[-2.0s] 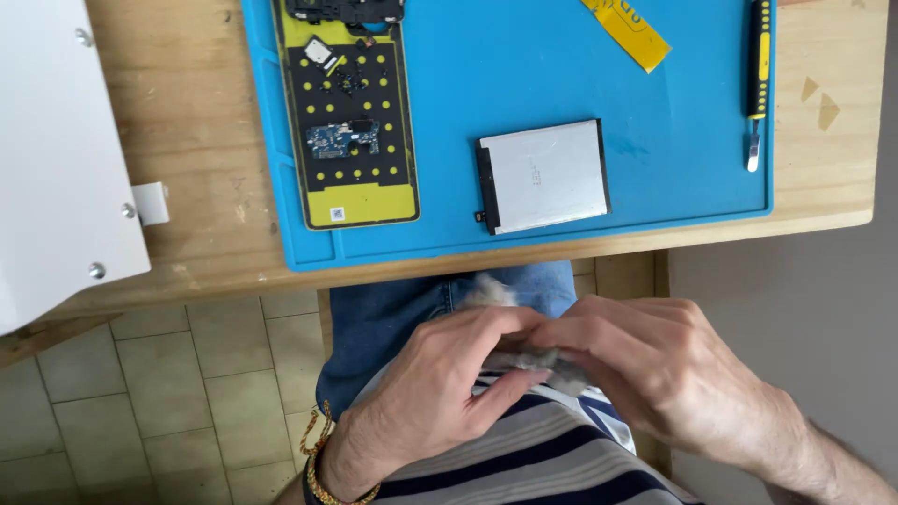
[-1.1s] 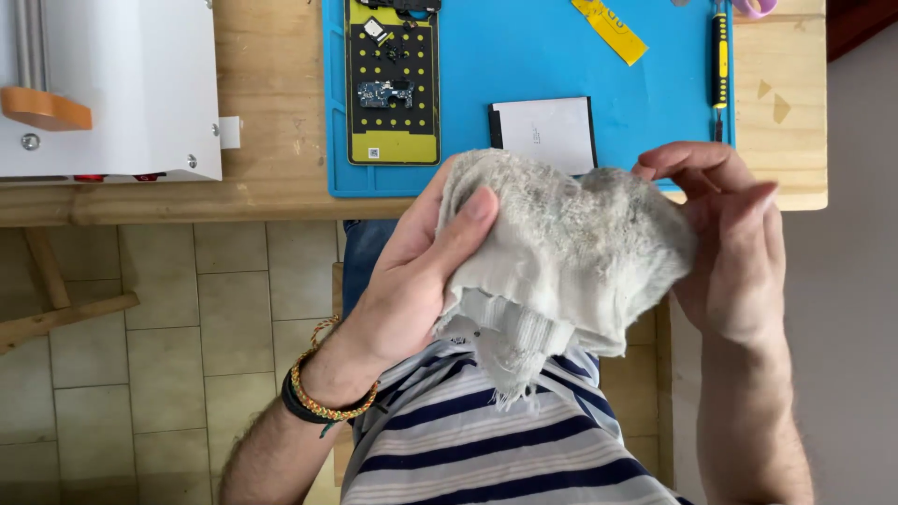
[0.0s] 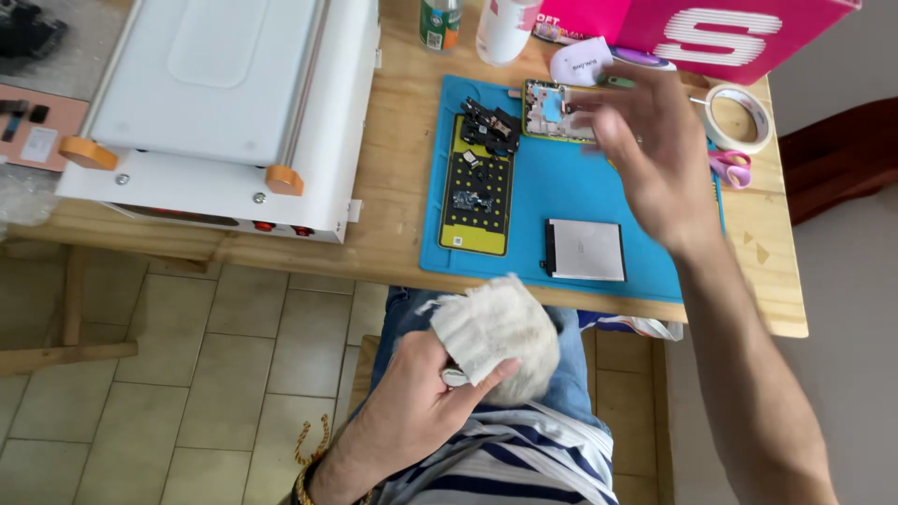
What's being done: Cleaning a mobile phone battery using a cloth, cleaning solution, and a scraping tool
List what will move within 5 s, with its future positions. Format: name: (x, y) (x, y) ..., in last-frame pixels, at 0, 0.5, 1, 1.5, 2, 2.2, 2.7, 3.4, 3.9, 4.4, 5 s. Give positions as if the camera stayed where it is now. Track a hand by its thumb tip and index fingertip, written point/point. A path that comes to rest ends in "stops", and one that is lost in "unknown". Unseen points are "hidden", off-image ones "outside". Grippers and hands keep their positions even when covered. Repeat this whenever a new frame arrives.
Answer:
grey-white frayed cloth: (498, 337) (420, 334) (343, 313) (317, 325) (318, 325) (322, 322) (325, 319) (339, 319) (386, 353) (431, 353) (534, 338)
translucent spray bottle: (505, 28) (500, 11) (443, 405) (388, 409) (394, 404) (408, 397) (413, 397) (423, 386) (444, 224) (465, 58) hidden
left hand: (515, 363)/(516, 311) (400, 326)/(382, 371) (312, 309)/(309, 364) (284, 322)/(283, 377) (289, 324)/(286, 379) (296, 323)/(294, 383) (302, 323)/(302, 380) (313, 321)/(307, 380) (350, 324)/(330, 371) (445, 279)/(426, 323) (565, 253)/(560, 264)
right hand: (593, 129)/(606, 84) outside (432, 410)/(423, 351) (391, 422)/(369, 365) (395, 413)/(379, 363) (404, 399)/(396, 384) (411, 396)/(404, 383) (421, 376)/(416, 380) unknown

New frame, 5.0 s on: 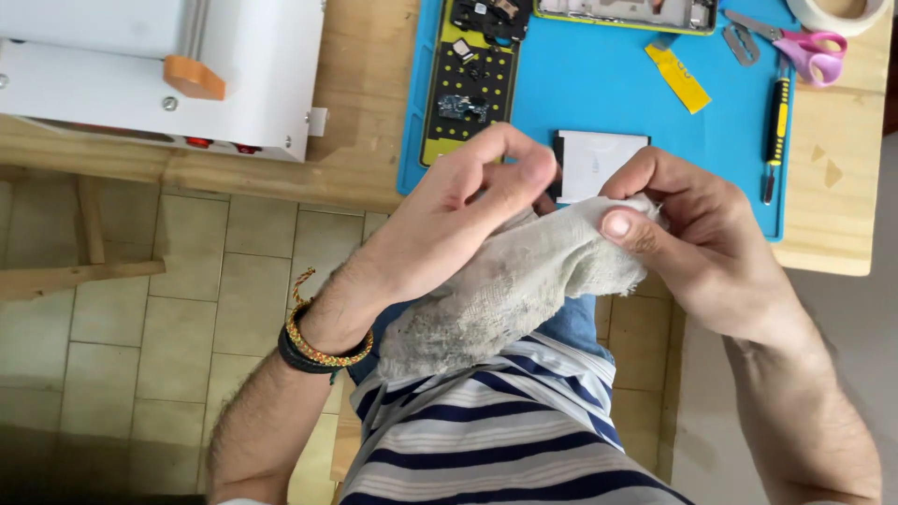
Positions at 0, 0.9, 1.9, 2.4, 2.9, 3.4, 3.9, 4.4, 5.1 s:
grey-white frayed cloth: (512, 285) (631, 364) (699, 276) (714, 242) (664, 193) (633, 145) (636, 171) (613, 186) (677, 200)
left hand: (551, 178)/(553, 191) (659, 348)/(568, 327) (654, 284)/(649, 260) (646, 279)/(658, 265) (591, 167)/(575, 91) (593, 152)/(586, 79) (602, 146)/(586, 78) (578, 108)/(573, 80) (559, 118)/(545, 111)
right hand: (604, 224)/(599, 223) (832, 320)/(647, 315) (745, 273)/(723, 252) (730, 239)/(731, 219) (687, 203)/(652, 203) (674, 182)/(620, 165) (687, 200)/(626, 179) (644, 200)/(605, 185) (682, 220)/(671, 213)

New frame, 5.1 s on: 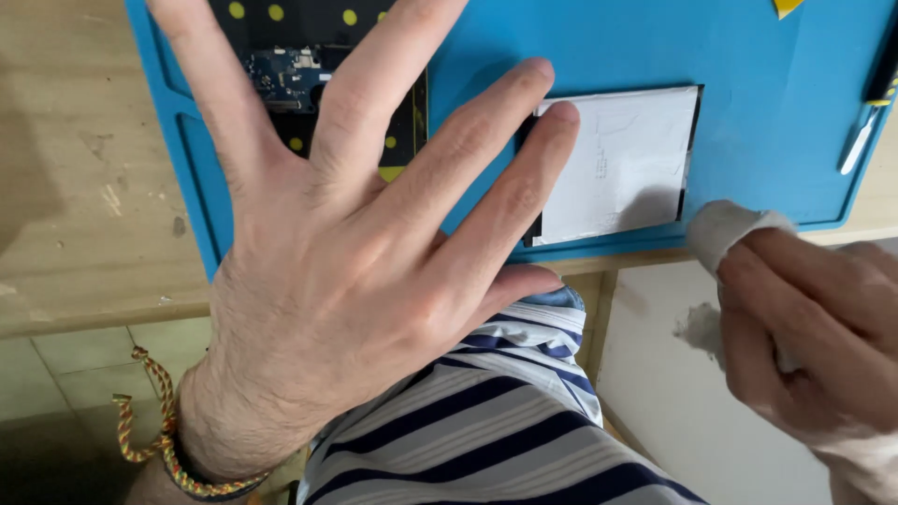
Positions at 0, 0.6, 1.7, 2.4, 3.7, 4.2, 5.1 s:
grey-white frayed cloth: (727, 233) (691, 221) (660, 224) (658, 238) (617, 226) (695, 216) (662, 217)
left hand: (555, 204)/(511, 135) (541, 197)/(505, 142) (544, 175)/(505, 132) (563, 161)/(521, 121) (580, 174)/(536, 133) (580, 195)/(535, 153) (579, 211)/(540, 171)
right hand: (731, 270)/(715, 258) (689, 218)/(683, 228) (688, 240)/(656, 251) (666, 243)/(630, 253) (656, 232)/(624, 251) (722, 222)/(695, 233) (691, 222)/(673, 241)

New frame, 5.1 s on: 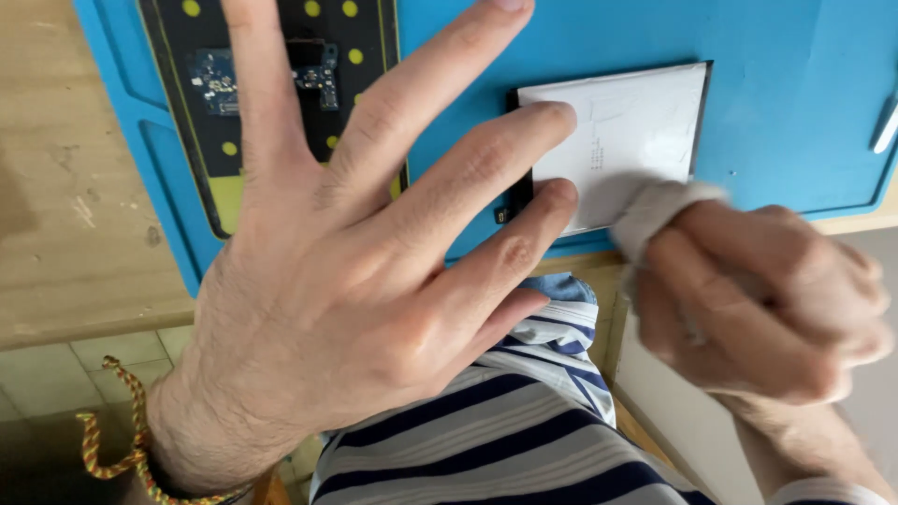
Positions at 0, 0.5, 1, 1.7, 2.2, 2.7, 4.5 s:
grey-white frayed cloth: (657, 215) (699, 264) (682, 246) (657, 250) (650, 241) (739, 238) outside
left hand: (545, 220)/(511, 175) (535, 232)/(503, 189) (535, 231)/(503, 190) (542, 233)/(508, 196) (520, 235)/(487, 201) (517, 233)/(489, 200) (602, 331)/(575, 229)
right hand: (688, 220)/(669, 240) (700, 285)/(678, 277) (707, 307)/(632, 253) (708, 323)/(629, 270) (701, 287)/(621, 252) (814, 247)/(750, 229) outside

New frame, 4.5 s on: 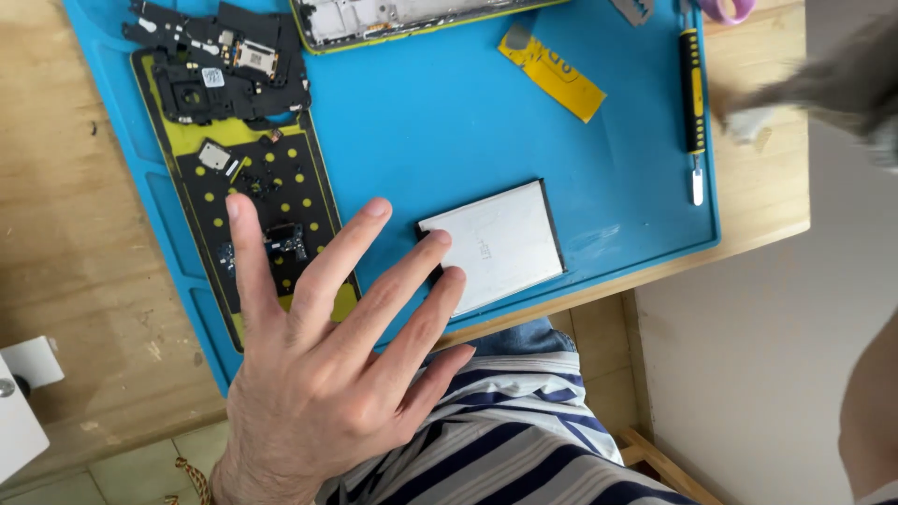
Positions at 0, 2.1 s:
yellow and black scraping tool: (693, 93) (694, 270)
right hand: outside/(803, 34) (685, 263)/(667, 252)

